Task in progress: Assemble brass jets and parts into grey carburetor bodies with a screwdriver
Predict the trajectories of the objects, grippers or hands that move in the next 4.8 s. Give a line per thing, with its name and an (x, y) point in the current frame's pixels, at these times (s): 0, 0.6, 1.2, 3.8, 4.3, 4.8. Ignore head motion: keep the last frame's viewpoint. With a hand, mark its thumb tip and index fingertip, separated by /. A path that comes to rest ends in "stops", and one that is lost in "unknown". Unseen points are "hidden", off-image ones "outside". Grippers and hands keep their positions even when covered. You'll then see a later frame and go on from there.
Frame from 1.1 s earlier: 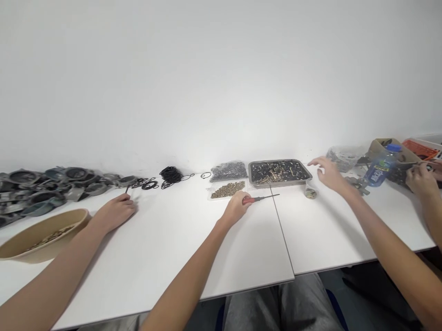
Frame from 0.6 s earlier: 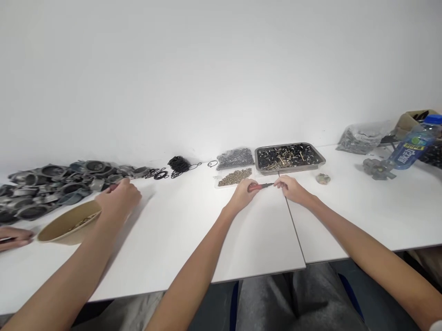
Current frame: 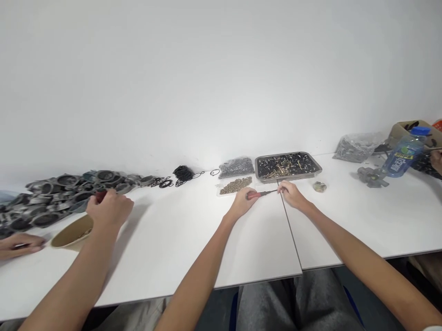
left hand: (257, 196)/(256, 193) (244, 198)/(251, 202) (252, 197)/(248, 194) (245, 191)/(245, 192) stops
right hand: (285, 189)/(279, 193) (285, 191)/(288, 193) (284, 193)/(289, 197) (289, 194)/(289, 199) stops

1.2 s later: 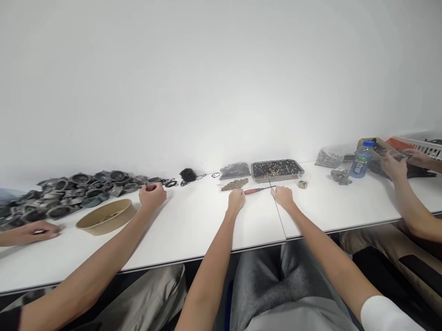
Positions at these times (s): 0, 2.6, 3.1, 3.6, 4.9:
red-handled screwdriver: (258, 189) (258, 189) (258, 188) (259, 189) (239, 174)
left hand: (247, 193)/(244, 191) (242, 187)/(242, 188) (242, 189)/(244, 188) (243, 187)/(242, 188) (234, 181)/(237, 183)

